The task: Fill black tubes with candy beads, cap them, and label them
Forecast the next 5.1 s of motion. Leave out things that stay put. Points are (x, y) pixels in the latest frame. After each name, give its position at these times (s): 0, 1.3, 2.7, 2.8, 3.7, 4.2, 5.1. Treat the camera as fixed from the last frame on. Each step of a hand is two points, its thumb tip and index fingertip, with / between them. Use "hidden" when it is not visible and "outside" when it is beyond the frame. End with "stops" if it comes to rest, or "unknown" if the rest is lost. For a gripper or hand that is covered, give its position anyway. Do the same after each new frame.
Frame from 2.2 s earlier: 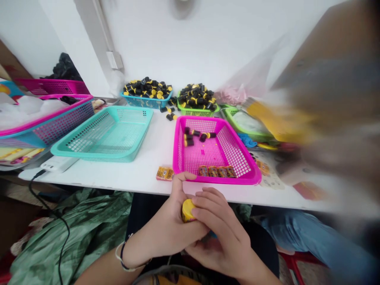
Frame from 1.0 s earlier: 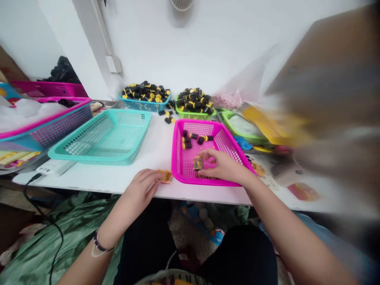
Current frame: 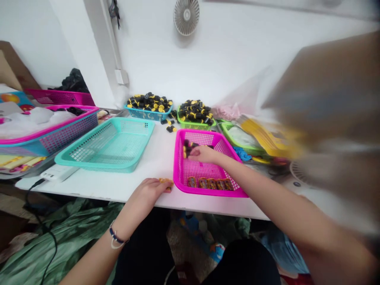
black tube with yellow cap: (187, 154) (246, 218) (218, 232) (215, 229) (196, 230) (193, 243) (187, 177)
orange printed label sleeve: (167, 183) (199, 225) (203, 235) (201, 231) (193, 237) (190, 206) (188, 178)
left hand: (163, 191)/(174, 184) (191, 221)/(187, 195) (219, 255)/(187, 184) (219, 251)/(186, 182) (217, 256)/(209, 203) (216, 284)/(205, 200) (164, 194)/(170, 187)
right hand: (188, 162)/(190, 160) (237, 215)/(241, 199) (221, 249)/(224, 218) (219, 244)/(221, 214) (193, 254)/(195, 227) (199, 272)/(191, 247) (189, 184)/(185, 176)

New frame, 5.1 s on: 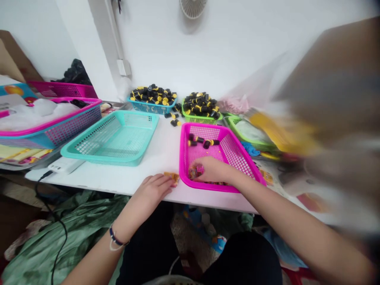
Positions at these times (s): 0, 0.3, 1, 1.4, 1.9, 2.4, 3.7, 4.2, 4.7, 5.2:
black tube with yellow cap: (207, 144) (207, 144) (206, 137) (205, 132) (252, 203) (250, 207) (231, 209) (219, 215) (213, 219) (218, 217)
orange printed label sleeve: (172, 178) (172, 178) (174, 177) (165, 175) (207, 218) (223, 224) (216, 220) (200, 222) (204, 219) (209, 219)
left hand: (170, 188)/(176, 181) (168, 187)/(177, 182) (171, 183)/(176, 181) (161, 176)/(163, 166) (208, 227)/(198, 222) (216, 227)/(202, 195) (202, 228)/(215, 208) (210, 235)/(194, 196) (208, 240)/(211, 202) (219, 232)/(203, 190)

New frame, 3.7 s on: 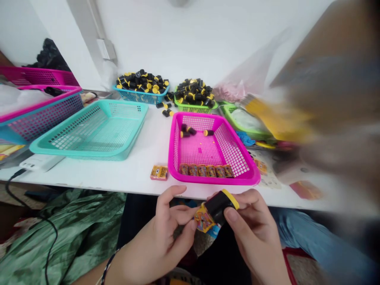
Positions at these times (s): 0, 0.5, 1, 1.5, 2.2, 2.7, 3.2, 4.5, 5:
black tube with yellow cap: (220, 206) (208, 214) (203, 222) (210, 220) (193, 225) (191, 236) (226, 154) (226, 161) (226, 161)
black tube with yellow cap: (209, 133) (209, 133) (209, 133) (209, 133) (209, 133) (209, 133) (209, 133) hidden (228, 133)
orange printed label sleeve: (204, 219) (184, 223) (189, 222) (195, 221) (190, 231) (214, 180) (225, 154) (226, 161) (226, 161)
left hand: (190, 226)/(204, 204) (197, 234)/(179, 192) (195, 239)/(198, 200) (206, 233)/(191, 185) (213, 244)/(211, 202) (210, 259)/(198, 189) (165, 187)/(169, 178) (153, 179)/(168, 171) (150, 174)/(161, 166)
right hand: (225, 208)/(233, 205) (211, 219)/(225, 224) (208, 235)/(221, 226) (215, 235)/(215, 205) (196, 242)/(193, 221) (194, 257)/(186, 242) (227, 163)/(222, 149) unknown

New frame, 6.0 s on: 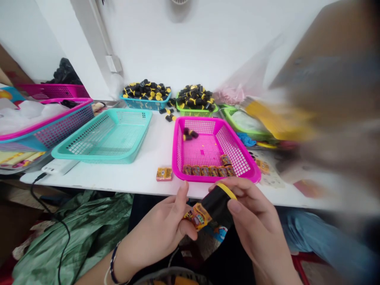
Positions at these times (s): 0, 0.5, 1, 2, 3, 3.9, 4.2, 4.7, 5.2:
black tube with yellow cap: (218, 201) (201, 207) (195, 206) (184, 206) (186, 223) (187, 228) (184, 233) (178, 227) (177, 218)
orange printed label sleeve: (198, 217) (187, 216) (182, 203) (177, 207) (183, 230) hidden hidden hidden (175, 225)
left hand: (192, 219)/(185, 178) (194, 228)/(157, 168) (189, 218)/(184, 183) unknown
right hand: (228, 199)/(222, 183) (207, 212)/(211, 201) (202, 219)/(204, 202) (202, 226)/(189, 205) (187, 252)/(186, 225) (196, 255)/(184, 233) (194, 265)/(181, 239) (188, 245)/(176, 231) (191, 236)/(175, 218)

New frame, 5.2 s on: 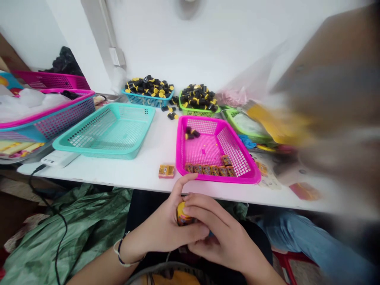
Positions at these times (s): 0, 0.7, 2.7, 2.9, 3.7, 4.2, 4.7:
black tube with yellow cap: (185, 213) (192, 214) hidden hidden (223, 161) stops
black tube with yellow cap: (189, 136) (189, 136) (188, 137) (191, 137) (233, 184) (243, 208) (230, 214)
orange printed label sleeve: (183, 219) (192, 215) hidden hidden (223, 161) stops
orange printed label sleeve: hidden hidden (167, 170) (166, 165) (184, 213) (207, 212) (204, 220)
left hand: (207, 228)/(195, 177) (184, 206)/(193, 174) (161, 178)/(170, 177) (162, 175)/(168, 168) (196, 218)/(187, 216) (200, 216)/(202, 176) (194, 220)/(208, 186)
right hand: (196, 231)/(183, 213) (198, 228)/(193, 194) (182, 141)/(182, 137) (186, 140)/(186, 137) (234, 195)/(236, 173) (247, 214)/(248, 186) (239, 211)/(229, 193)

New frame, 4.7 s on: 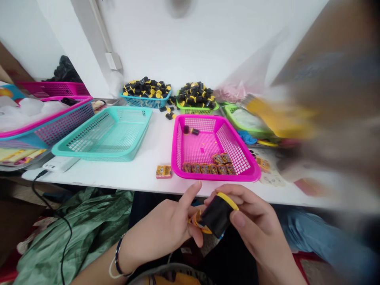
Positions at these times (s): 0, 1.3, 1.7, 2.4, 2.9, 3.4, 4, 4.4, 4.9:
black tube with yellow cap: (218, 215) (213, 217) (207, 218) (206, 207) (206, 210) (204, 206) (198, 198) (190, 210) (189, 223)
orange printed label sleeve: (199, 221) (186, 224) (189, 222) (195, 211) (194, 213) (194, 209) (191, 201) (189, 216) hidden
left hand: (189, 221)/(203, 185) (204, 244)/(200, 200) (207, 239)/(192, 177) (199, 218)/(202, 200) (198, 221)/(207, 209) (194, 217)/(204, 206) (204, 210)/(203, 191) (210, 218)/(195, 178) (216, 257)/(196, 177)
right hand: (229, 211)/(219, 192) (218, 230)/(221, 203) (210, 234)/(214, 204) (213, 220)/(214, 194) (210, 221)/(213, 203) (206, 218)/(207, 198) (199, 224)/(201, 194) (199, 230)/(190, 201) (196, 251)/(189, 224)

